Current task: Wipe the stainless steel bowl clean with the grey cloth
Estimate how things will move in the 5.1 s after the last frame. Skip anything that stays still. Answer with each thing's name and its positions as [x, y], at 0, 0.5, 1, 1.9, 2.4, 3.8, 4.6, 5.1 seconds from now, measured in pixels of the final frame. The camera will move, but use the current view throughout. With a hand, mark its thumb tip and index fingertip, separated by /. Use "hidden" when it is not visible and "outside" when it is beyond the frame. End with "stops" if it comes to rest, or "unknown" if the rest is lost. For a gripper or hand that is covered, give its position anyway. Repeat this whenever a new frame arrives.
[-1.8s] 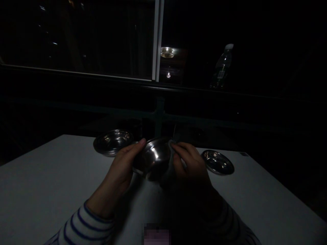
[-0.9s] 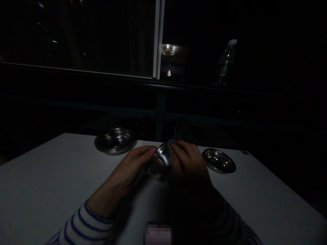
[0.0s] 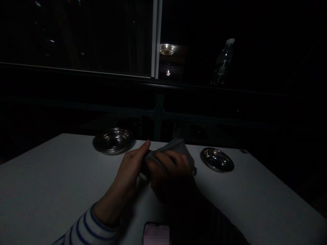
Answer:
stainless steel bowl: [159, 166] [157, 158] [157, 163] [159, 160] [158, 161] [160, 156] [160, 158] [156, 161]
grey cloth: [174, 152] [176, 158] [175, 152] [175, 159] [173, 158] [170, 151] [173, 146] [172, 149]
left hand: [152, 143]/[152, 157] [144, 138]/[146, 144] [150, 142]/[149, 153] [149, 140]/[151, 150] [148, 140]/[149, 149] [152, 143]/[155, 151] [156, 148]/[157, 152] [146, 140]/[149, 148]
right hand: [153, 172]/[148, 160] [181, 150]/[173, 140] [168, 159]/[162, 148] [179, 152]/[171, 143] [178, 153]/[170, 145] [147, 177]/[142, 169] [162, 163]/[156, 152] [159, 168]/[154, 155]

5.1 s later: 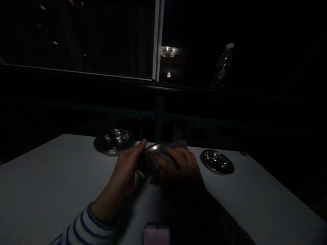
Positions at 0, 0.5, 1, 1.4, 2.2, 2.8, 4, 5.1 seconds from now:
stainless steel bowl: [157, 162] [159, 165] [158, 165] [159, 167] [161, 166] [165, 163] [163, 165] [157, 168]
grey cloth: [173, 151] [175, 153] [174, 152] [173, 154] [174, 153] [180, 156] [169, 166] [170, 158]
left hand: [148, 141]/[150, 150] [154, 144]/[152, 158] [148, 142]/[152, 155] [145, 141]/[156, 155] [154, 146]/[158, 153] [157, 151]/[161, 155] [159, 151]/[161, 156] [153, 145]/[154, 153]
right hand: [160, 170]/[155, 156] [164, 166]/[160, 154] [172, 159]/[165, 149] [149, 177]/[144, 168] [171, 159]/[164, 149] [182, 152]/[174, 144] [171, 160]/[165, 150] [164, 166]/[159, 154]

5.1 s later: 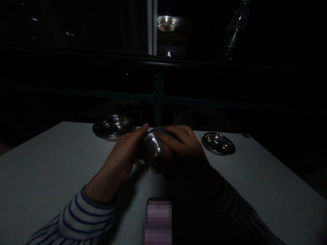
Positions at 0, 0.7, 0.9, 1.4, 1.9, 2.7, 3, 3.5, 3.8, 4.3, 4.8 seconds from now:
stainless steel bowl: [155, 149] [154, 151] [153, 149] [154, 150] [154, 151] [153, 150] [154, 149] [153, 147] [153, 148] [158, 150] [154, 142]
grey cloth: [169, 139] [171, 138] [166, 140] [167, 135] [168, 134] [170, 133] [169, 131] [171, 130] [173, 128] [175, 127] [173, 133]
left hand: [150, 126]/[151, 134] [147, 124]/[152, 138] [140, 120]/[146, 133] [147, 123]/[151, 138] [148, 126]/[150, 139] [144, 122]/[148, 129] [149, 126]/[152, 134] [146, 123]/[150, 131] [146, 123]/[150, 131] [154, 133]/[158, 142] [137, 118]/[142, 124]
right hand: [162, 147]/[157, 135] [149, 163]/[143, 148] [167, 142]/[160, 133] [152, 159]/[147, 146] [151, 159]/[147, 144] [162, 152]/[155, 139] [159, 153]/[153, 139] [167, 145]/[161, 132] [159, 154]/[153, 140] [168, 146]/[161, 135] [175, 137]/[164, 125]

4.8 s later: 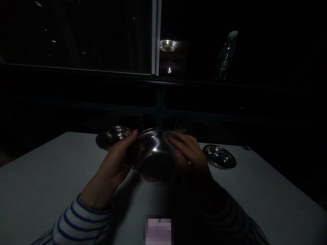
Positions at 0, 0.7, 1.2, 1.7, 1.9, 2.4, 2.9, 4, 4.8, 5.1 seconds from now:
stainless steel bowl: [155, 155] [157, 158] [155, 155] [154, 159] [150, 151] [151, 161] [155, 168] [151, 144] [148, 143] [147, 142]
grey cloth: [174, 147] [174, 143] [171, 145] [171, 152] [172, 153] [167, 158] [164, 149] [175, 150] [171, 149] [165, 150]
left hand: [140, 133]/[145, 138] [146, 137]/[148, 141] [143, 135]/[147, 139] [142, 136]/[144, 138] [134, 132]/[137, 133] [144, 136]/[147, 147] [151, 139]/[152, 150] [130, 133]/[136, 131] unknown
right hand: [175, 151]/[165, 139] [172, 152]/[162, 141] [173, 150]/[165, 137] [173, 154]/[162, 140] [177, 151]/[168, 134] [171, 155]/[159, 141] [158, 167]/[148, 155] [179, 148]/[178, 130] [173, 154]/[174, 132] [167, 159]/[170, 140]

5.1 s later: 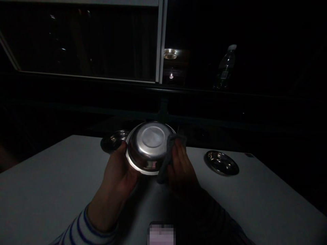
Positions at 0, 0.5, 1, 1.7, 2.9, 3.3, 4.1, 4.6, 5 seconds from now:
stainless steel bowl: [152, 148] [153, 149] [158, 150] hidden [164, 167] [165, 164] [160, 160] [155, 154] [151, 144]
grey cloth: [169, 156] [168, 156] [165, 157] [170, 159] [170, 159] [179, 158] [168, 164] [163, 158] [164, 155]
left hand: [133, 143]/[142, 133] [136, 143]/[144, 133] [146, 145]/[157, 144] [157, 150]/[169, 150] [147, 145]/[161, 157] [147, 145]/[162, 154] [150, 149]/[156, 150] [145, 147]/[149, 145] [131, 142]/[138, 131]
right hand: [171, 165]/[175, 146] [163, 171]/[156, 159] [155, 177]/[146, 167] [162, 166]/[156, 153] [171, 161]/[165, 147] [181, 151]/[173, 142] [151, 181]/[144, 168] [150, 186]/[139, 175] [155, 182]/[143, 173]

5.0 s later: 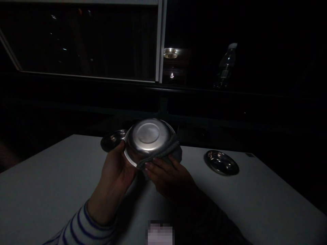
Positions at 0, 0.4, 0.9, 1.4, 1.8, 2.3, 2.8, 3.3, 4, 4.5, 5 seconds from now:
stainless steel bowl: [151, 144] [154, 144] [161, 152] [160, 166] [157, 157] [162, 159] [158, 163] [153, 150] [151, 151] [154, 153] [157, 154]
grey cloth: [163, 154] [168, 156] [181, 153] [172, 155] [166, 157] [166, 161] [171, 157] [174, 154] [166, 159] [171, 157] [163, 159]
left hand: [130, 141]/[138, 130] [134, 142]/[141, 132] [139, 140]/[145, 138] [149, 142]/[155, 147] [144, 141]/[154, 143] [145, 140]/[152, 142] [142, 139]/[150, 140] [137, 142]/[140, 138] [138, 142]/[145, 136] [159, 150]/[167, 153] [143, 145]/[151, 144]
right hand: [154, 181]/[143, 172] [166, 174]/[164, 156] [185, 157]/[183, 135] [173, 164]/[163, 148] [149, 185]/[139, 174] [152, 181]/[144, 166] [173, 158]/[166, 143] [179, 156]/[177, 137] [160, 170]/[153, 160] [162, 165]/[157, 151] [152, 179]/[142, 169]

